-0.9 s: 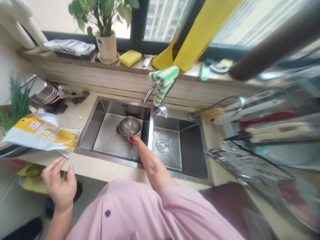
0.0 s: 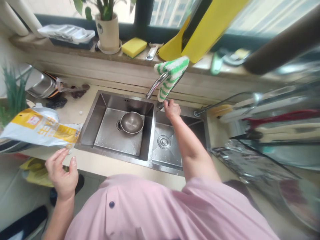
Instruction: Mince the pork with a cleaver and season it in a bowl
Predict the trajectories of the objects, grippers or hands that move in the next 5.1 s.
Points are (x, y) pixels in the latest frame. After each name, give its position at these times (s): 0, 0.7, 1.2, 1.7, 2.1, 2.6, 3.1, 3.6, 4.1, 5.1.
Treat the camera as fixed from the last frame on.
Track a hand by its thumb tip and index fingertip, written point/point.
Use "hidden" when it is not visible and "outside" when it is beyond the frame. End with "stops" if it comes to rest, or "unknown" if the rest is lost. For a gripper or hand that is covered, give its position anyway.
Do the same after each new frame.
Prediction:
white and yellow starch bag: (41, 129) (41, 129) (41, 129) (41, 129) (41, 129) (41, 129) (38, 133) (45, 122) (103, 119) (119, 121)
chrome faucet handle: (165, 104) (165, 105) (165, 104) (165, 104) (165, 105) (172, 105) stops
left hand: (75, 158)/(69, 150) (76, 157)/(69, 149) (76, 156)/(69, 148) (76, 157)/(69, 150) (76, 158)/(69, 151) (27, 185)/(28, 177) (22, 177)/(21, 172) (40, 156)/(39, 152) (63, 143)/(60, 131) (107, 144)/(93, 125)
right hand: (165, 101)/(168, 104) (164, 102)/(165, 109) (163, 101)/(165, 108) (165, 100)/(166, 107) (171, 102)/(167, 106) (103, 136)/(102, 128) (66, 134)/(62, 121) (65, 130)/(66, 125) (107, 127)/(107, 123) (116, 127)/(114, 124)

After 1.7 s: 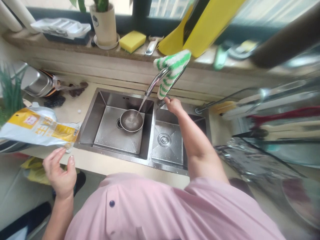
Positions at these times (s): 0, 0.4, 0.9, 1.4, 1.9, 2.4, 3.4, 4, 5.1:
white and yellow starch bag: (41, 129) (41, 129) (41, 129) (36, 133) (42, 122) (101, 118) (117, 120) (118, 116) (116, 121)
chrome faucet handle: (165, 101) (165, 102) (172, 102) stops
left hand: (73, 157)/(66, 150) (73, 158)/(66, 151) (25, 185)/(27, 177) (21, 177)/(20, 172) (39, 156)/(37, 152) (61, 143)/(58, 131) (105, 144)/(91, 125) (100, 139)/(95, 130) (99, 140)/(100, 137)
right hand: (165, 97)/(165, 104) (171, 99)/(167, 103) (101, 135)/(101, 127) (64, 134)/(60, 121) (63, 130)/(64, 125) (105, 126)/(105, 121) (114, 125)/(113, 122) (117, 125)/(116, 121) (119, 121)/(115, 122)

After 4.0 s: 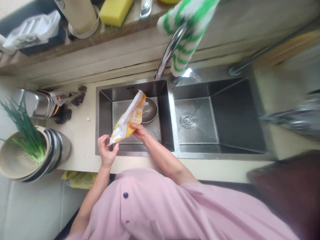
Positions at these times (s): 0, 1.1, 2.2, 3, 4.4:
left hand: (117, 145)/(109, 138) (117, 146)/(116, 143) stops
right hand: (130, 125)/(128, 120) (130, 118)/(127, 121) (131, 117)/(129, 119) unknown

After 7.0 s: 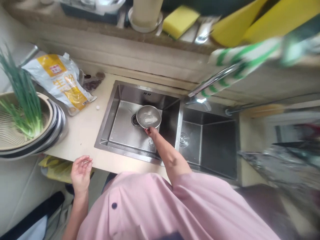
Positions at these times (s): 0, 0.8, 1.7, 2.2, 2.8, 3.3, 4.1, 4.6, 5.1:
steel mixing bowl: hidden (147, 134) (151, 139) (154, 141) (184, 173) (237, 225) outside outside outside
left hand: (91, 163)/(85, 158) (138, 150)/(136, 137) unknown

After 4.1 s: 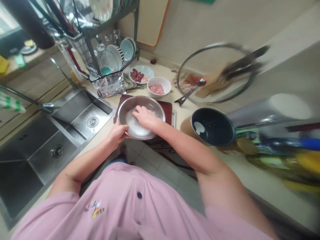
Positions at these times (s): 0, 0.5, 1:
steel mixing bowl: (141, 117) (138, 90) (151, 76)
left hand: (129, 130)/(128, 115) (129, 100)/(127, 90) (142, 86)/(138, 78)
right hand: (138, 119)/(134, 117) (143, 100)/(143, 101) (143, 92)/(140, 91)

